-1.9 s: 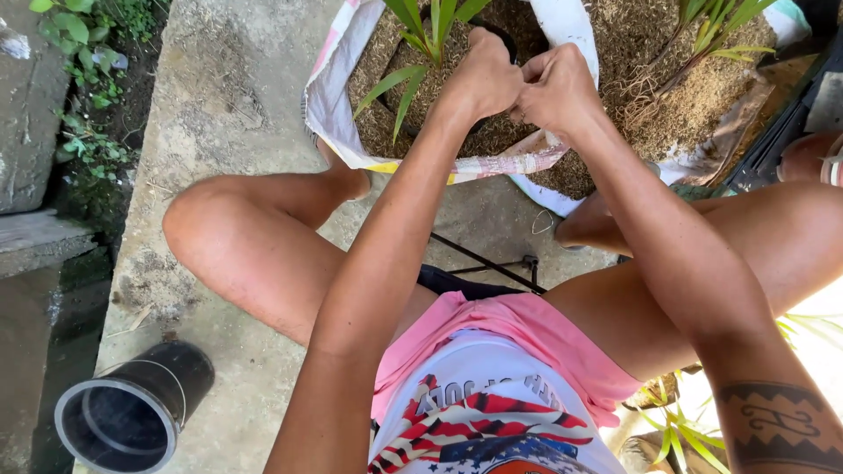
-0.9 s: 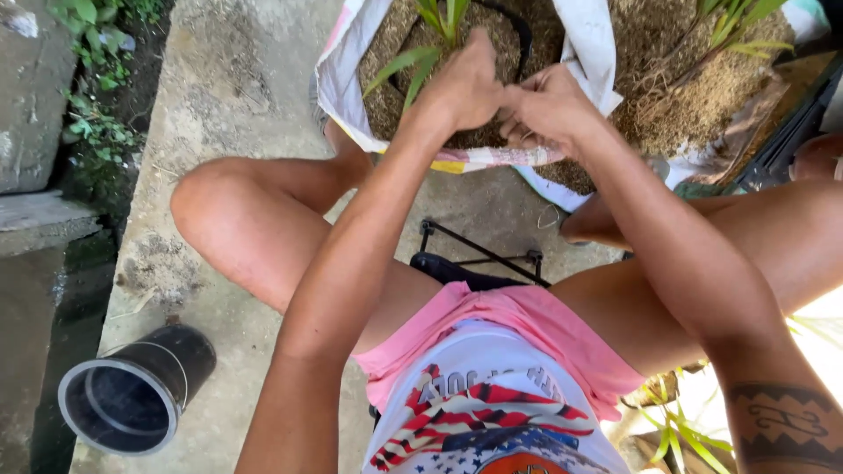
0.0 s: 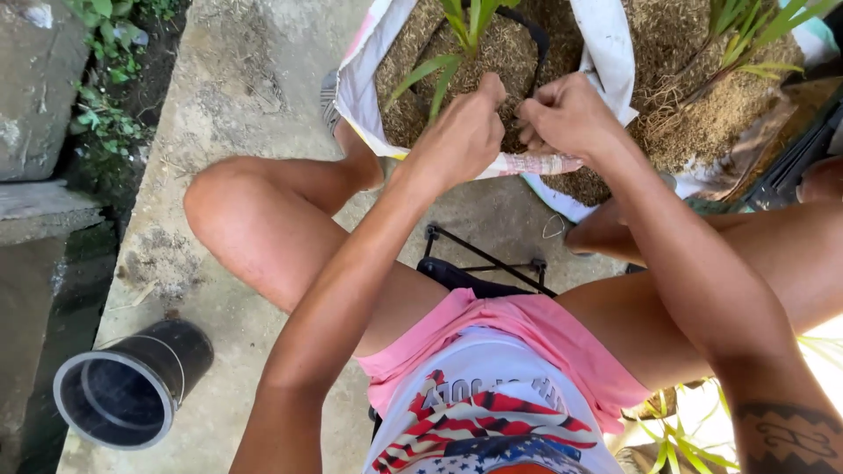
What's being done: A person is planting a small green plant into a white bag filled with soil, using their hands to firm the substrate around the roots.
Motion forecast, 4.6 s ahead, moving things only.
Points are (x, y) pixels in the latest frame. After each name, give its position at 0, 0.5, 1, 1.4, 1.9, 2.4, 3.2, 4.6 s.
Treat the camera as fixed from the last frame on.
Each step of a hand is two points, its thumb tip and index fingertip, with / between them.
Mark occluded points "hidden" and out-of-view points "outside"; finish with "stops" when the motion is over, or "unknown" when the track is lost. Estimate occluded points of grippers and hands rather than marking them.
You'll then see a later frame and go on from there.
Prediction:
left hand: (489, 120)/(496, 100) (446, 115)/(449, 134) (420, 100)/(415, 129) (406, 81)/(411, 94) (400, 71)/(408, 85) (437, 35)/(431, 12) (441, 3)/(442, 26) (543, 49)/(520, 19)
right hand: (523, 105)/(518, 124) (466, 108)/(450, 119) (443, 102)/(431, 109) (444, 69)/(419, 84) (430, 68)/(412, 56) (513, 64)/(479, 23) (492, 72)/(502, 36) (558, 47)/(540, 54)

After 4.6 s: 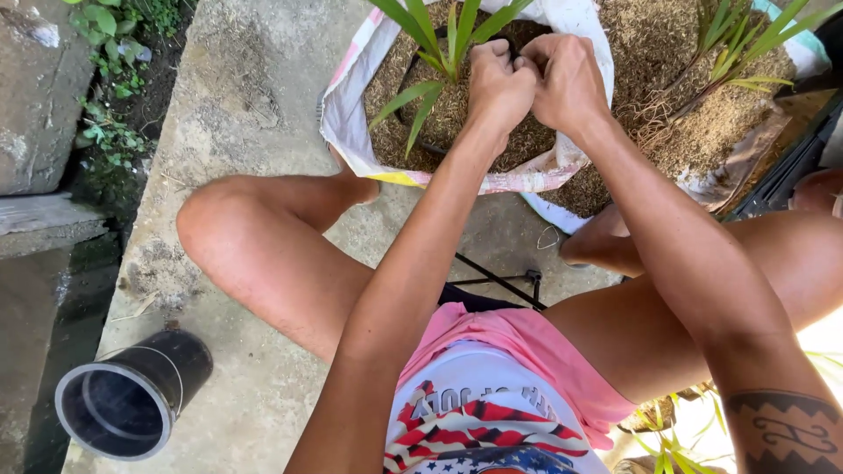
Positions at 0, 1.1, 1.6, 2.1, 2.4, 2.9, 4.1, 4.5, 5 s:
left hand: (524, 76)/(504, 47) (531, 91)/(521, 78) (447, 157)/(476, 119) (427, 120)/(451, 78) (417, 133)/(446, 77) (418, 128)/(447, 79) (439, 159)/(449, 108) (421, 131)/(445, 81) (434, 126)/(452, 82)
right hand: (540, 73)/(522, 80) (545, 95)/(532, 98) (524, 85)/(500, 51) (463, 131)/(459, 72) (459, 133)/(455, 76) (452, 131)/(460, 76) (447, 168)/(454, 113) (453, 134)/(465, 73) (449, 133)/(462, 82)

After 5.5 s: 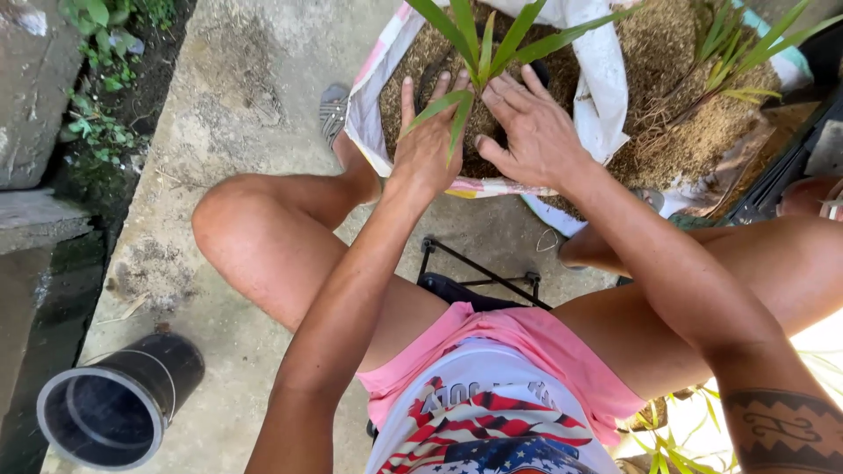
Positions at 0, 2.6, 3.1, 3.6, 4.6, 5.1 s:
small green plant with long leaves: (479, 82) (475, 54) (478, 34) (479, 35) (472, 40) (472, 40)
left hand: (456, 130)/(476, 83) (515, 82)/(491, 10) (516, 48)/(509, 18) (514, 49)/(508, 27) (512, 48)/(512, 44) (511, 46)/(511, 48)

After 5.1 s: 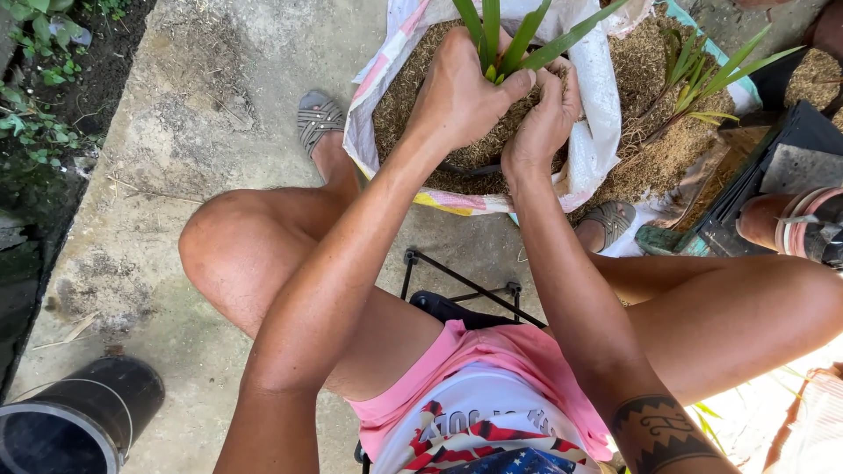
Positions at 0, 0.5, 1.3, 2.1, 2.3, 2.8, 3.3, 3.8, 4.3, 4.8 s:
small green plant with long leaves: (495, 68) (498, 70) (499, 68) (501, 68) (502, 72) (504, 70) (500, 73) (485, 91) (485, 92) (481, 85)
left hand: (529, 74)/(529, 77) (534, 76)/(532, 66) (526, 79)/(516, 80) (529, 77)/(508, 71) (530, 83)/(519, 80) (535, 79)/(513, 80) (530, 85)/(504, 90) (448, 112)/(470, 55) (396, 135)/(437, 75) (438, 114)/(468, 72)
right hand: (539, 71)/(539, 62) (536, 64)/(529, 44) (507, 89)/(520, 113) (480, 146)/(491, 118) (496, 138)/(497, 118) (512, 112)/(498, 75) (488, 160)/(488, 135) (518, 108)/(512, 84) (518, 101)/(482, 89) outside

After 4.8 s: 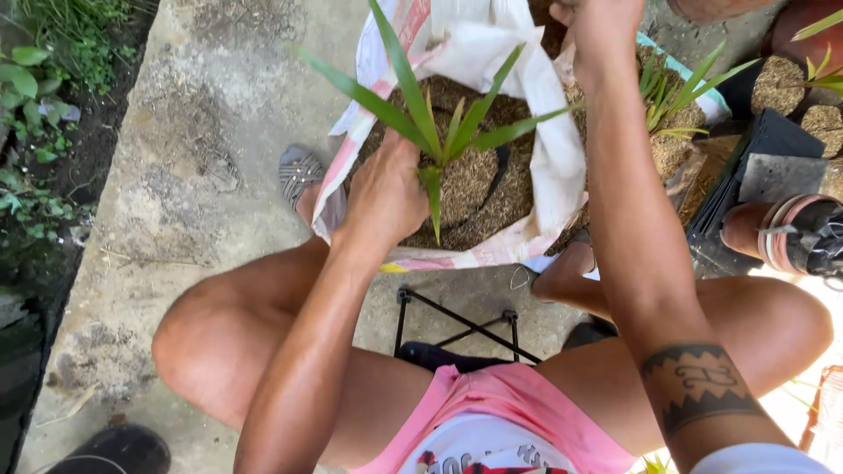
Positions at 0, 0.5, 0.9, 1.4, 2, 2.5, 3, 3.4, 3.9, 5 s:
small green plant with long leaves: (441, 158) (452, 160) (446, 158) (454, 158) (454, 153) (451, 154) (455, 153) (458, 149) (452, 157) (446, 166)
left hand: (399, 196)/(425, 152) (460, 190)/(464, 142) (460, 193)/(461, 144) (444, 199)/(454, 135) (442, 186)/(449, 157) (428, 177)/(444, 152) (429, 176)/(441, 150) (448, 188)/(440, 150) (412, 174)/(424, 160) (392, 187)/(438, 164)
right hand: (570, 42)/(547, 27) outside (558, 76)/(549, 76) outside (575, 63)/(574, 80) (507, 155)/(487, 155) (496, 177)/(473, 154) (454, 193)/(473, 160) (416, 218)/(416, 209) (453, 214)/(454, 197)

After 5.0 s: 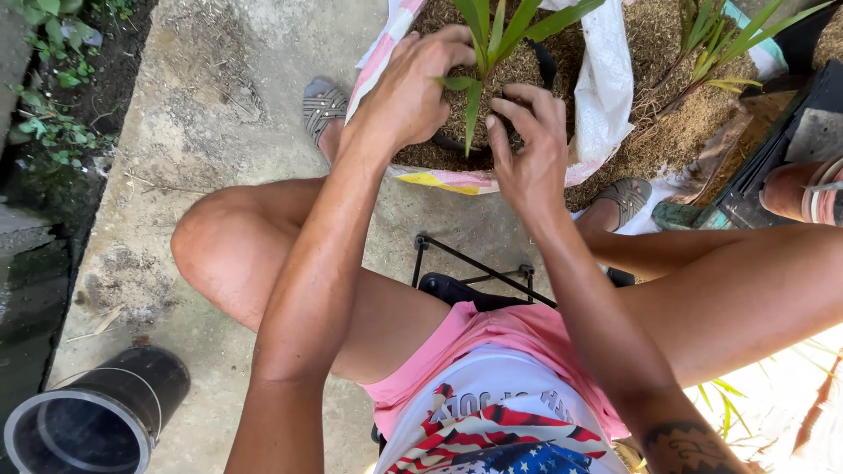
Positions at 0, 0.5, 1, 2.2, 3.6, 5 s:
left hand: (426, 89)/(477, 64) (434, 87)/(479, 56) (458, 120)/(455, 114) (461, 102)/(471, 52) (463, 125)/(472, 96) (454, 124)/(488, 79)
right hand: (489, 118)/(491, 103) (500, 50)/(484, 39) (524, 108)/(517, 94) (503, 59)/(486, 56) (536, 91)/(504, 77) (498, 90)/(490, 78)

